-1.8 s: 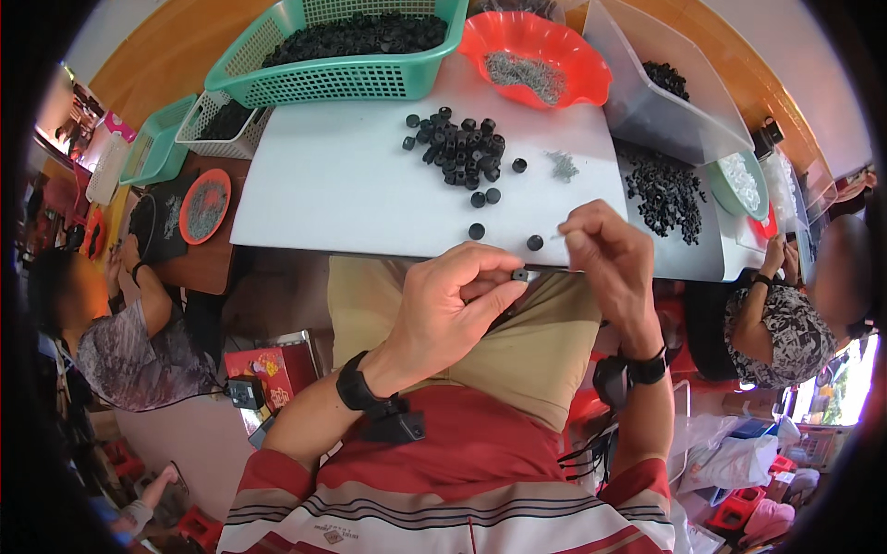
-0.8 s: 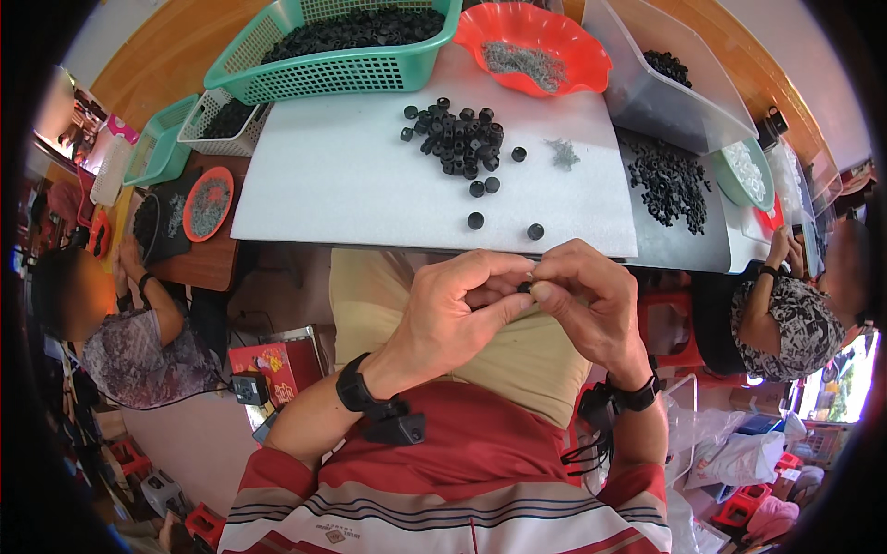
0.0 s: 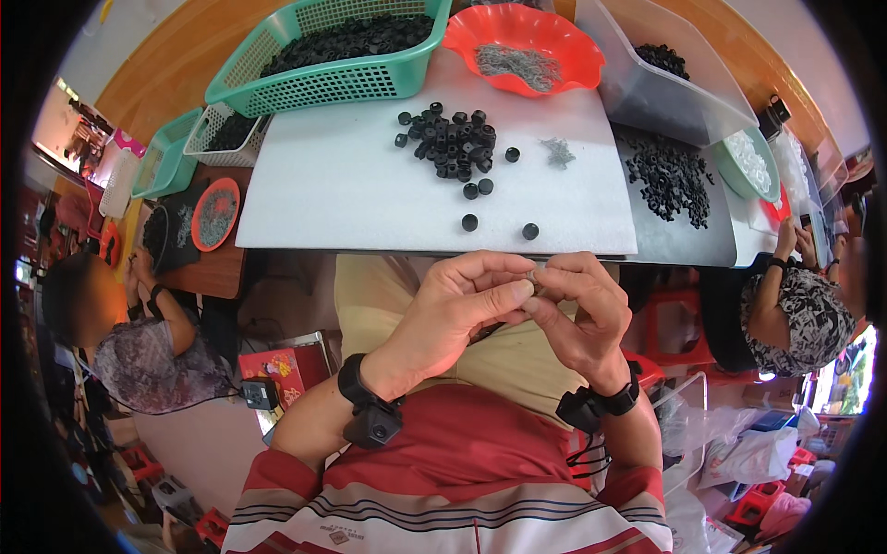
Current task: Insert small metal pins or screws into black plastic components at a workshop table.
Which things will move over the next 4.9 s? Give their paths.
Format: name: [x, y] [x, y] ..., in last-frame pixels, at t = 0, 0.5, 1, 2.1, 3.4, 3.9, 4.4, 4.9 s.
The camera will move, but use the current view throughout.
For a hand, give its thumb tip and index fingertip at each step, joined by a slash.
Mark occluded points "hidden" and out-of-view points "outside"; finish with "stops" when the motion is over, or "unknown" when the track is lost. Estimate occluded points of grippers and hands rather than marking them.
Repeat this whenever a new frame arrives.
small black plastic insert: [534, 285] [535, 274] [529, 270] [558, 272] [537, 263] [528, 258] [511, 254] [504, 253]
thin metal pin: hidden hidden hidden [547, 263] [529, 256] [520, 253] [503, 249] hidden
round black plastic cap: [470, 222] [470, 222] [470, 222] hidden [485, 235] [482, 235] [488, 240] [494, 248]
left hand: [518, 288]/[530, 265] [513, 269]/[527, 256] [512, 269]/[524, 255] [472, 249]/[472, 234] [473, 244]/[480, 219] [464, 236]/[474, 220] [467, 235]/[482, 221] [474, 242]/[492, 233]
right hand: [527, 300]/[535, 273] [525, 286]/[541, 266] [526, 280]/[535, 262] [549, 281]/[566, 262] [529, 272]/[544, 253] [519, 267]/[536, 247] [507, 264]/[519, 244] [499, 264]/[509, 243]

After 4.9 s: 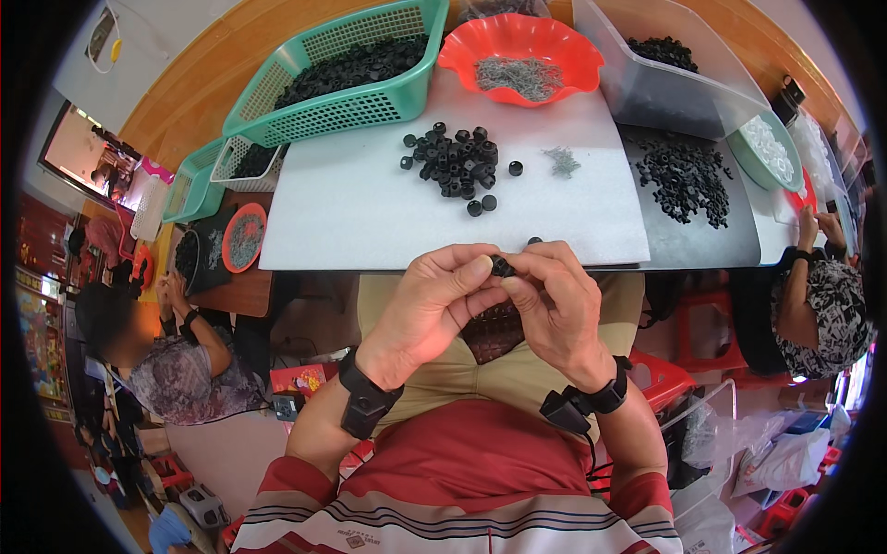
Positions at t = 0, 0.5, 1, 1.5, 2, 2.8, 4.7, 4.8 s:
round black plastic cap: [496, 265] [502, 272] [504, 273] [513, 280] [518, 289] [517, 301] [471, 222] [471, 224]
left hand: [476, 259]/[495, 249] [482, 266]/[502, 257] [486, 270]/[501, 261] [498, 283]/[508, 267] [505, 294]/[516, 278] [505, 304]/[511, 287] [471, 234]/[466, 223] [474, 232]/[466, 221]
right hand: [502, 280]/[509, 258] [505, 286]/[514, 266] [507, 288]/[518, 269] [518, 291]/[524, 274] [515, 299]/[528, 281] [510, 316]/[515, 281] [525, 254]/[534, 238] [525, 254]/[532, 237]

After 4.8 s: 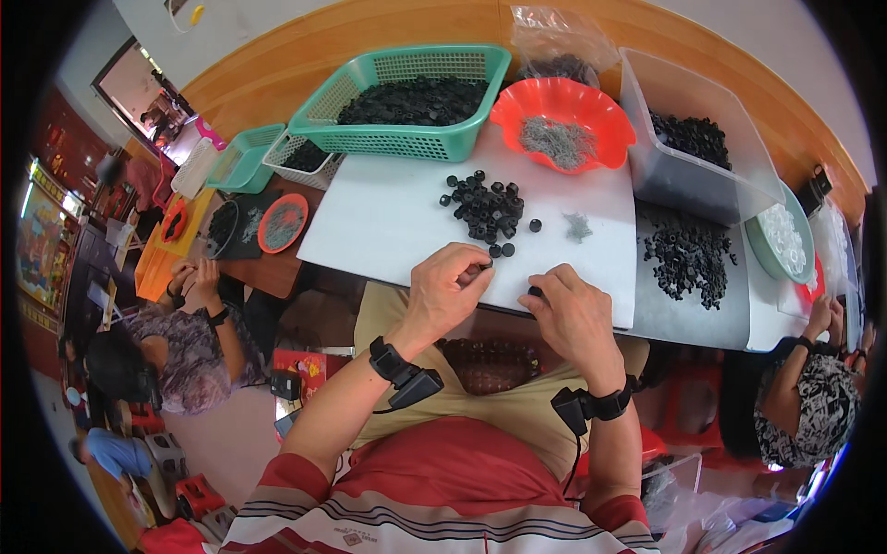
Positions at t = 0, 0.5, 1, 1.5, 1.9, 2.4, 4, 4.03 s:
round black plastic cap: [488, 265] [485, 264] [475, 250] hidden hidden hidden hidden hidden
round black plastic cap: [535, 291] [536, 291] [542, 292] [549, 289] [529, 307] [510, 314] [501, 286] [500, 283]
left hand: [489, 272]/[484, 261] [488, 273]/[486, 259] [477, 259]/[476, 246] [393, 124]/[388, 114] [506, 306]/[512, 285] [504, 317]/[509, 309] [490, 282]/[502, 276] [489, 282]/[501, 275]
right hand: [527, 300]/[536, 287] [528, 298]/[537, 286] [533, 301]/[543, 287] [543, 299]/[553, 285] [527, 322]/[535, 299] [521, 322]/[531, 299] [579, 271]/[582, 264] [575, 275]/[577, 266]

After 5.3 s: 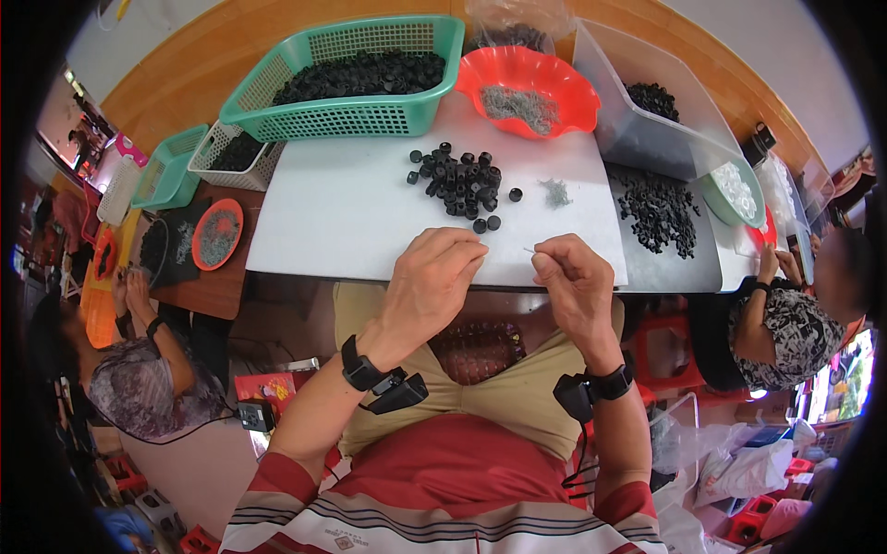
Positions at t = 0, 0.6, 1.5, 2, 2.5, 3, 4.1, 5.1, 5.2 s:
thin metal pin: [529, 251] [532, 244] [533, 247] [532, 247] [531, 248] [530, 249] [504, 281] stops
small black plastic insert: hidden hidden hidden hidden hidden [450, 208] [498, 282] [504, 290] [506, 291]
left hand: [477, 261]/[480, 250] [457, 257]/[451, 241] [451, 217]/[452, 202] [449, 224]/[449, 214] [456, 215]/[446, 206] [447, 221]/[445, 209] [491, 293]/[498, 269] [488, 294]/[495, 276] [486, 292]/[496, 277]
right hand: [535, 259]/[538, 255] [538, 253]/[540, 252] [540, 252]/[540, 254] [539, 252]/[539, 254] [539, 251]/[538, 254] [536, 255]/[536, 257] [509, 290]/[514, 282] [499, 303]/[509, 279] [498, 302]/[510, 281]

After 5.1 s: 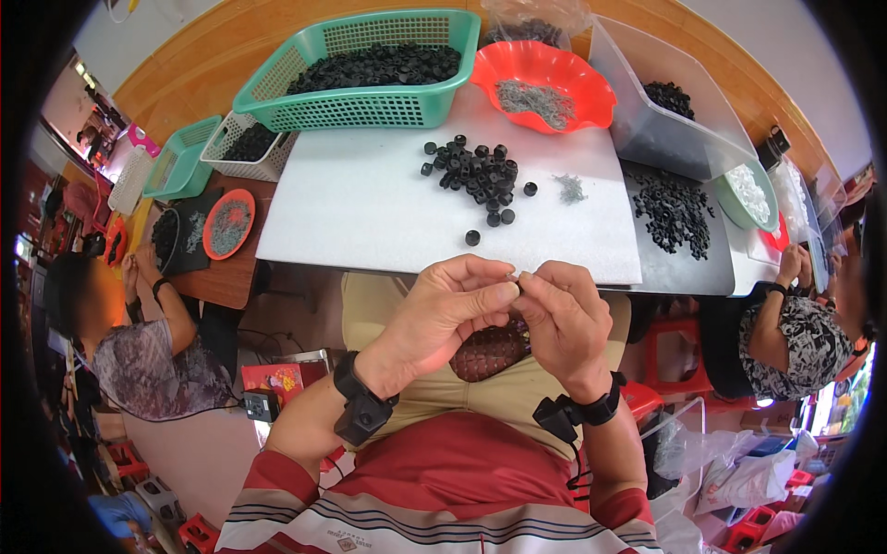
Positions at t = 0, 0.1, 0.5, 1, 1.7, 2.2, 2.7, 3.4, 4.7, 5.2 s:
round black plastic cap: [473, 237] [473, 237] [473, 237] [474, 234] [486, 245] [495, 252] [495, 255] [499, 260] [510, 272] [509, 275]
thin metal pin: [516, 276] [517, 275] [517, 284] [531, 279] [534, 275] [535, 271] [519, 263] hidden hidden hidden
small black plastic insert: [517, 284] [518, 285] [527, 289] [540, 284] [544, 279] [544, 277] [530, 269] [511, 265] hidden hidden
left hand: [500, 288]/[508, 270] [499, 285]/[509, 271] [490, 277]/[488, 257] [470, 245]/[463, 228] [477, 254]/[481, 240] [491, 266]/[495, 249] [480, 257]/[493, 242] [479, 257]/[496, 242] [492, 268]/[507, 258] [494, 271]/[507, 263]
right hand: [511, 297]/[522, 273] [511, 297]/[523, 275] [519, 295]/[532, 278] [534, 293]/[545, 276] [539, 288]/[548, 271] [538, 285]/[547, 267] [523, 280]/[535, 258] [512, 276]/[520, 254] [513, 283]/[520, 264] [515, 286]/[520, 267]

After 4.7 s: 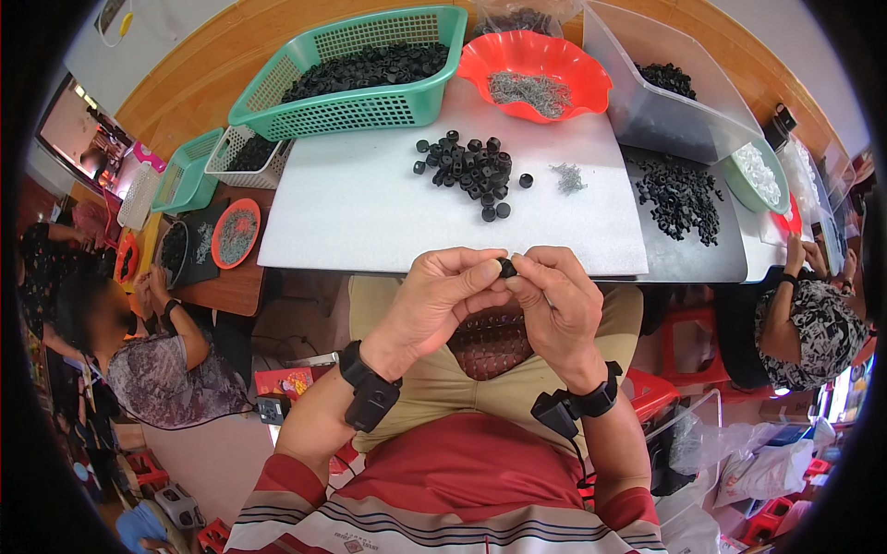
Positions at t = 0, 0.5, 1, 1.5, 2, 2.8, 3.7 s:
round black plastic cap: [504, 267] [504, 271] [512, 282] [518, 287] [516, 294] [495, 276] hidden
left hand: [487, 264]/[503, 253] [489, 267]/[503, 259] [500, 284]/[512, 273] [507, 294]/[518, 282] [507, 299]/[513, 277] [494, 284]/[491, 268] [363, 111]/[356, 91]
right hand: [509, 279]/[515, 259] [512, 282]/[514, 262] [518, 291]/[519, 272] [519, 297]/[526, 284] [515, 306]/[522, 276] [527, 279]/[529, 247] [541, 246]/[541, 233]

